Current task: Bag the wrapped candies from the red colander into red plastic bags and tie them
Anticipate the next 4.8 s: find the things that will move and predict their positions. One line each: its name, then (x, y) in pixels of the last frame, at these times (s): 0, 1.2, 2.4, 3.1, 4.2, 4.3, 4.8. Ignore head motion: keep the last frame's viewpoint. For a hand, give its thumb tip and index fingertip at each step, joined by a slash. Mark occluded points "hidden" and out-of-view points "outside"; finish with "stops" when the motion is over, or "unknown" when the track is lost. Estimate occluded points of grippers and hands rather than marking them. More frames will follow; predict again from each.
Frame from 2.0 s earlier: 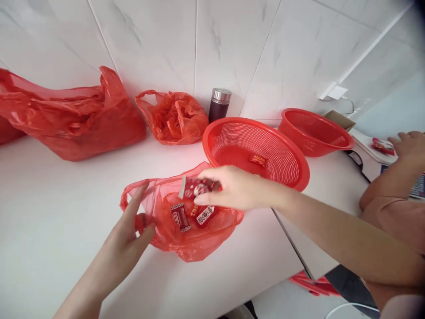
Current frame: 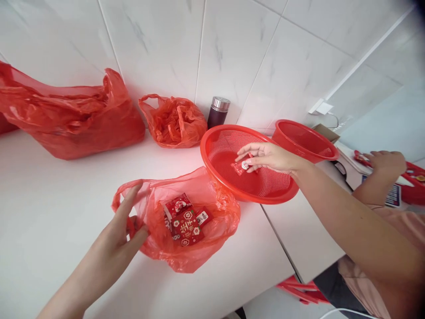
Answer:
red plastic bag: (181, 220) hidden (178, 223) (194, 231) hidden (140, 284) hidden
small red candy packet with round emblem: (242, 166) (204, 201) (204, 201) (204, 201) hidden hidden hidden
red and gold candy packet: hidden (238, 154) (166, 216) (166, 216) hidden hidden hidden
right hand: (246, 161)/(239, 155) (242, 156)/(229, 141) (217, 216)/(210, 198) (262, 236)/(251, 232) unknown

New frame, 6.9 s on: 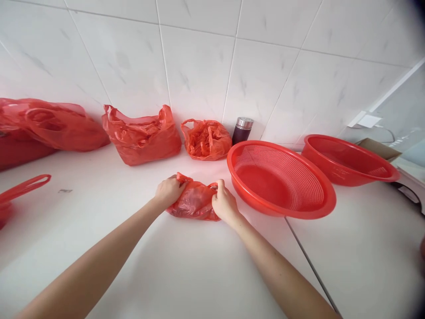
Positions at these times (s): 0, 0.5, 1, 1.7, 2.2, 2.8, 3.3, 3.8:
red plastic bag: (194, 200) (195, 197) (197, 199) (178, 200) (173, 202) (185, 204) (181, 218) (186, 215)
left hand: (188, 182)/(182, 186) (192, 176)/(186, 181) (199, 183)/(199, 178) (174, 170)/(172, 180) (145, 165)/(149, 155) (185, 194)/(182, 195) (191, 198)/(192, 194) (190, 204)/(188, 197)
right hand: (215, 196)/(213, 189) (211, 192)/(210, 188) (212, 193)/(209, 188) (202, 197)/(208, 207) (202, 200)/(208, 209) (196, 202)/(200, 189) (207, 206)/(192, 193) (210, 204)/(201, 196)

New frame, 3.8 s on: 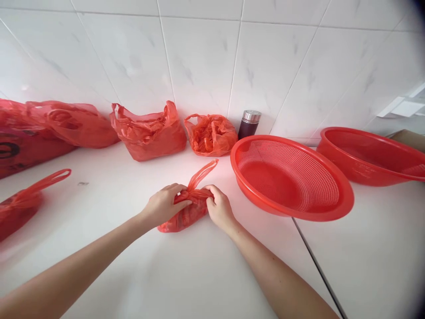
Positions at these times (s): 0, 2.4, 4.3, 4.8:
red plastic bag: hidden hidden (206, 163) (213, 195)
left hand: (189, 199)/(188, 193) (143, 187)/(145, 176) (189, 154)/(192, 145) (201, 203)/(204, 200)
right hand: (211, 200)/(201, 192) (210, 196)/(207, 193) (278, 175)/(262, 171) (245, 183)/(244, 185)

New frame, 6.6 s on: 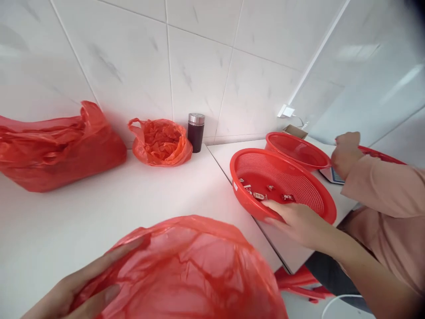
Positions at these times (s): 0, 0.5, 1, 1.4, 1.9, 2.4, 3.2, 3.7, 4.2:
red plastic bag: hidden hidden (185, 248) (173, 248) (174, 243) (174, 241) (168, 242) (173, 239) (167, 244)
red plastic colander: (282, 187) (239, 171) stops
red and white candy packet: hidden (218, 174) (216, 159) (175, 234) (183, 220) stops
small dark wrapped candy: hidden (209, 172) (209, 172) (209, 172) (209, 172) (214, 168) (153, 245) stops
dark red candy packet with cream print: hidden (214, 178) (214, 178) (214, 178) (216, 174) (218, 170) (185, 218) (164, 239) (164, 239)
red candy with oval cream label: (259, 196) (259, 196) (259, 196) (259, 196) (259, 196) (259, 196) (259, 196) (259, 196) (225, 176)
right hand: (270, 215)/(261, 201) (220, 146)/(220, 145) (215, 148)/(216, 154) (176, 235)/(173, 221) (209, 179)/(208, 165) (214, 174)/(214, 169) (186, 230)/(177, 216) (209, 170)/(203, 160) (228, 189)/(218, 170)

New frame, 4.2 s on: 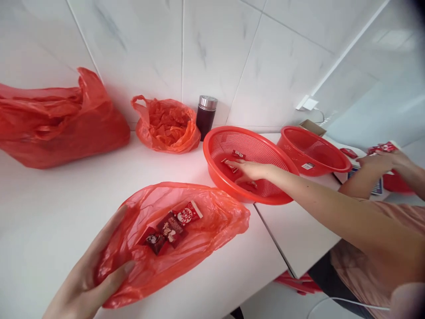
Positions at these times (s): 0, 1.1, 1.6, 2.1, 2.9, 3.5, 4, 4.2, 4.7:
red candy with oval cream label: (234, 169) (178, 249) (184, 250) stops
small red wrapped candy: hidden hidden hidden (250, 186) (177, 230) (177, 230) (177, 230) hidden hidden
shiny red candy with white print: (253, 185) (253, 185) hidden hidden hidden (244, 183) (218, 183) (177, 228) (177, 228)
narrow dark red wrapped candy: (238, 154) (238, 154) (238, 154) (238, 154) (238, 154) (238, 154) (236, 157) (236, 158) (234, 162)
right hand: (236, 183)/(226, 163) (170, 235)/(165, 230) (185, 208)/(177, 199) (253, 191)/(252, 191) unknown

